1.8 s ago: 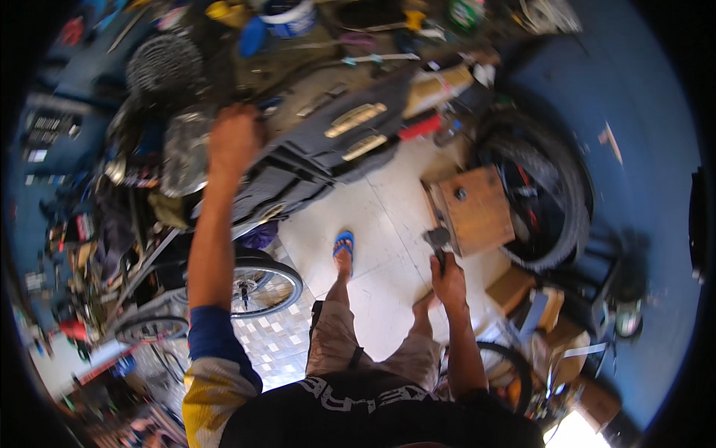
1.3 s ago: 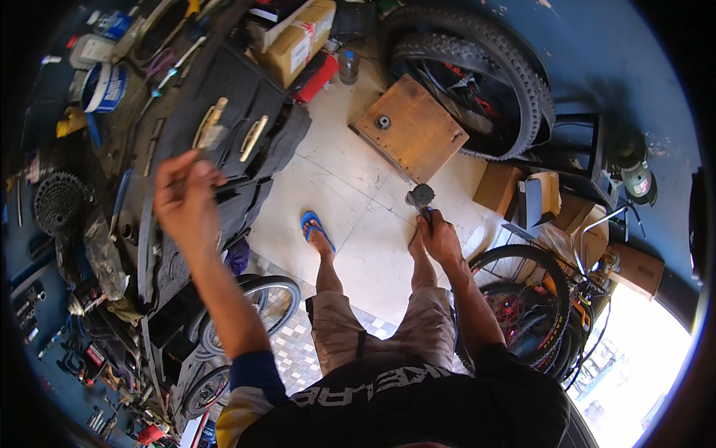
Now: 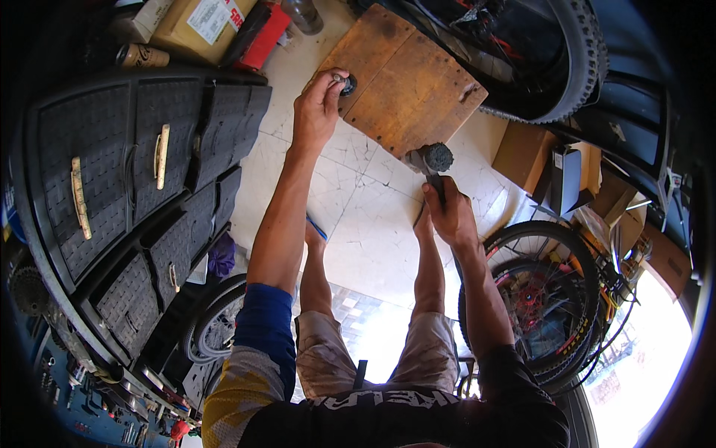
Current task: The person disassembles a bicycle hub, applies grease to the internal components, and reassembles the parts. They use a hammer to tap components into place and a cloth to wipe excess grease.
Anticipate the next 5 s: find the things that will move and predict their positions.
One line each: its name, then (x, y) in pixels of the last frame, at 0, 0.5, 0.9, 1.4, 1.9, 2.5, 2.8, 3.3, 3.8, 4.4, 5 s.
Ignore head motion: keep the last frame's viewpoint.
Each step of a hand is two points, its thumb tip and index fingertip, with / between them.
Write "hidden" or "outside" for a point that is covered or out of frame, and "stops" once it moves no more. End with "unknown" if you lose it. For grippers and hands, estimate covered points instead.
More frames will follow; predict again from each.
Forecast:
ball-peen hammer with dark handle: (433, 174) (428, 171) (428, 169) (409, 127) (373, 71) (423, 71) (418, 78) (409, 83) (348, 78) (430, 73) (432, 82)
short metal punch rod: (338, 78) (340, 81) (340, 80) (344, 80) (345, 79) (309, 65) (334, 72) (342, 80) (324, 95) (303, 113) (301, 113)
left hand: (338, 82)/(342, 74) (339, 84)/(343, 75) (340, 85)/(345, 75) (343, 84)/(347, 75) (344, 85)/(345, 77) (317, 70)/(320, 59) (335, 78)/(339, 69) (339, 84)/(343, 74) (339, 86)/(341, 78) (318, 111)/(317, 105) (334, 90)/(345, 78)
right hand: (426, 186)/(435, 184) (421, 185)/(430, 183) (421, 184)/(431, 182) (404, 148)/(414, 139) (365, 106)/(388, 86) (413, 99)/(430, 89) (412, 107)/(428, 99) (402, 111)/(419, 100) (357, 103)/(375, 90) (428, 88)/(444, 73) (432, 108)/(445, 84)

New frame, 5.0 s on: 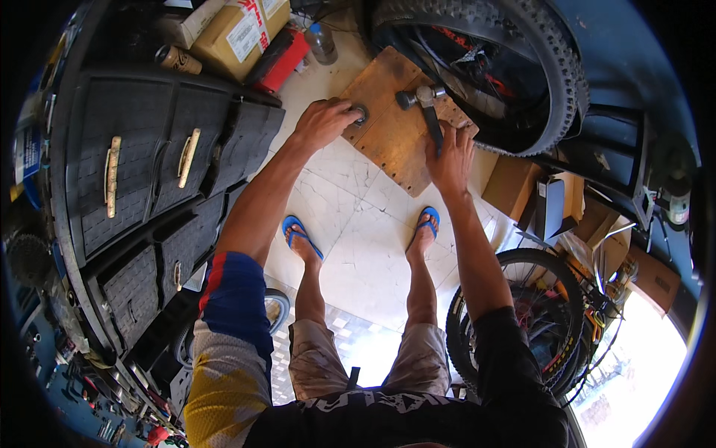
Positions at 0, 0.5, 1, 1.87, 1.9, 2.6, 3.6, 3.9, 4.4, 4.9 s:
black freehub body with red ring: (358, 114) (371, 136) (296, 336) (101, 398) (100, 392) (43, 282) hidden hidden hidden hidden
short metal punch rod: (321, 136) (323, 135) (213, 273) (110, 380) (111, 375) hidden hidden hidden hidden hidden
left hand: (346, 119)/(356, 110) (346, 137)/(355, 138) (278, 283)/(281, 224) (104, 384)/(110, 373) (102, 376)/(108, 365) (114, 335)/(100, 332) (106, 394)/(106, 395) (102, 420)/(110, 410) (103, 392)/(107, 396) (85, 365)/(87, 365)
right hand: (429, 140)/(442, 120) (364, 164)/(376, 115) (328, 364)/(343, 283) (123, 400)/(88, 390) (121, 395)/(86, 381) (61, 288)/(44, 265) unknown

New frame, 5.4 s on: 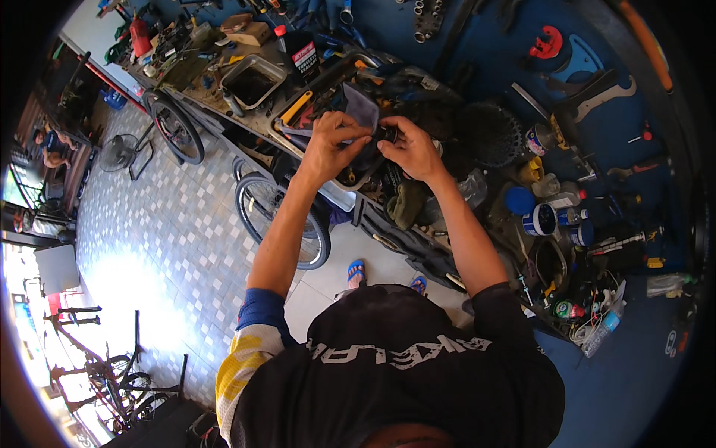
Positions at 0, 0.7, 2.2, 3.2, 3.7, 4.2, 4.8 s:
black freehub body with red ring: (386, 134) (385, 140) (387, 156) (489, 213) (506, 245) (472, 212) (477, 220)
dark purple-grey cloth: (356, 118) (358, 121) (363, 130) (351, 140) stops
left hand: (363, 143)/(367, 132) (357, 142)/(366, 130) (356, 160)/(369, 153) (465, 217)/(480, 195) (505, 256)/(509, 237) (475, 224)/(472, 212) (476, 234)/(478, 217)
right hand: (378, 146)/(379, 124) (378, 150)/(377, 123) (383, 166)/(380, 143) (471, 230)/(512, 188) (516, 260)/(535, 233) (564, 232)/(575, 226) (560, 249)/(571, 241)

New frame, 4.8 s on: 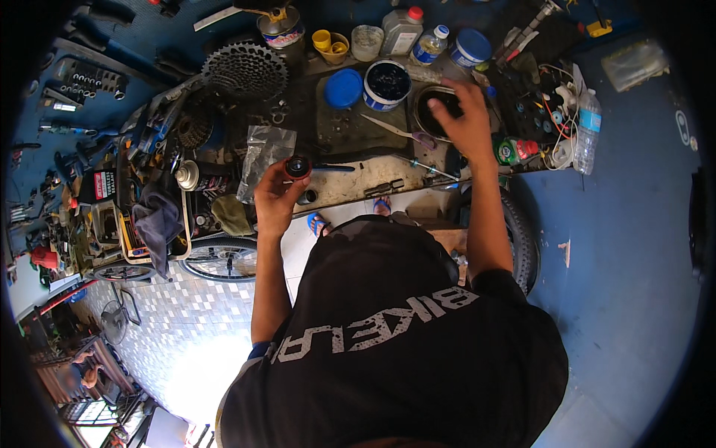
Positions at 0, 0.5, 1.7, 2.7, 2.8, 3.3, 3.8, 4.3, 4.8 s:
black freehub body with red ring: (296, 167) (298, 176) (289, 167) (283, 167) (285, 170) (285, 177) (282, 175) (275, 178) (283, 198)
left hand: (307, 181)/(296, 162) (309, 189)/(295, 168) (301, 178)/(269, 153) (305, 190)/(273, 152) (308, 193)/(276, 153) (308, 202)/(279, 165) (305, 195)/(276, 163) (292, 191)/(278, 172) (303, 204)/(286, 186)
right hand: (432, 102)/(443, 80) (365, 114)/(381, 83) (356, 158)/(302, 148) (353, 175)/(311, 157) (354, 174)/(311, 158) (357, 160)/(311, 162) (357, 181)/(304, 186) (391, 99)/(400, 71) (380, 116)/(393, 84)

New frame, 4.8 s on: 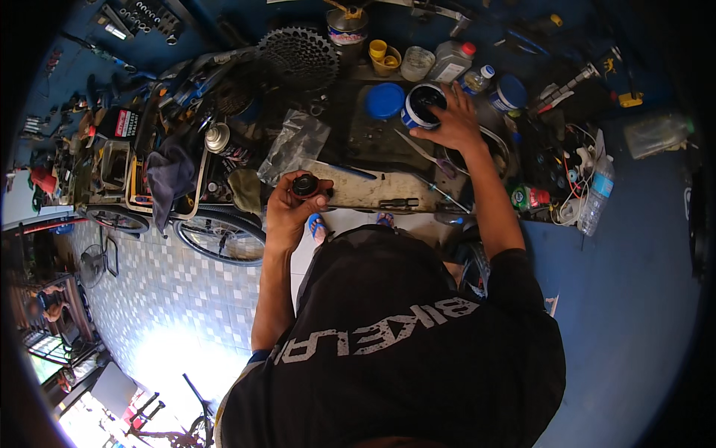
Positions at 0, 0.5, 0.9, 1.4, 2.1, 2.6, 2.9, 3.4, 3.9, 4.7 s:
black freehub body with red ring: (304, 186) (304, 171) (311, 163) (312, 164) (311, 160) (307, 158) (304, 157) (304, 171) (313, 176) (304, 164)
left hand: (323, 196)/(310, 175) (319, 184)/(308, 155) (322, 174)/(308, 147) (322, 177)/(309, 146) (323, 174)/(307, 144) (324, 170)/(302, 146) (320, 169)/(299, 148) (316, 187)/(318, 166) (321, 193)/(323, 167) (316, 174)/(295, 154)
right hand: (412, 135)/(430, 109) (401, 147)/(401, 103) (373, 200)/(347, 170) (368, 184)/(336, 172) (366, 187)/(337, 174) (362, 179)/(325, 169) (354, 189)/(323, 172) (421, 132)/(437, 104) (408, 130)/(424, 102) (352, 231)/(337, 178)

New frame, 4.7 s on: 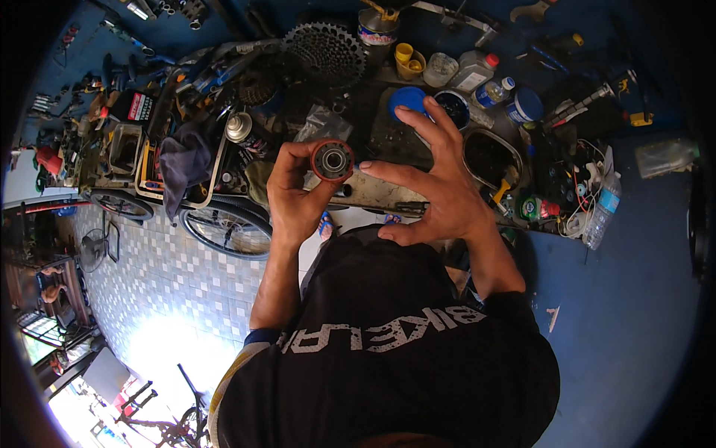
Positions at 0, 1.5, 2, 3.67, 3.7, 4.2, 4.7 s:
left hand: (343, 172)/(324, 150) (347, 177)/(317, 157) (346, 177)/(317, 156) (336, 184)/(336, 159) (335, 184)/(334, 157) (345, 170)/(325, 139) (350, 178)/(329, 142)
right hand: (378, 230)/(369, 177) (478, 177)/(373, 163) (364, 258)/(361, 171) (441, 138)/(457, 106) (441, 137)/(456, 100) (405, 239)/(378, 156) (380, 222)/(367, 154)

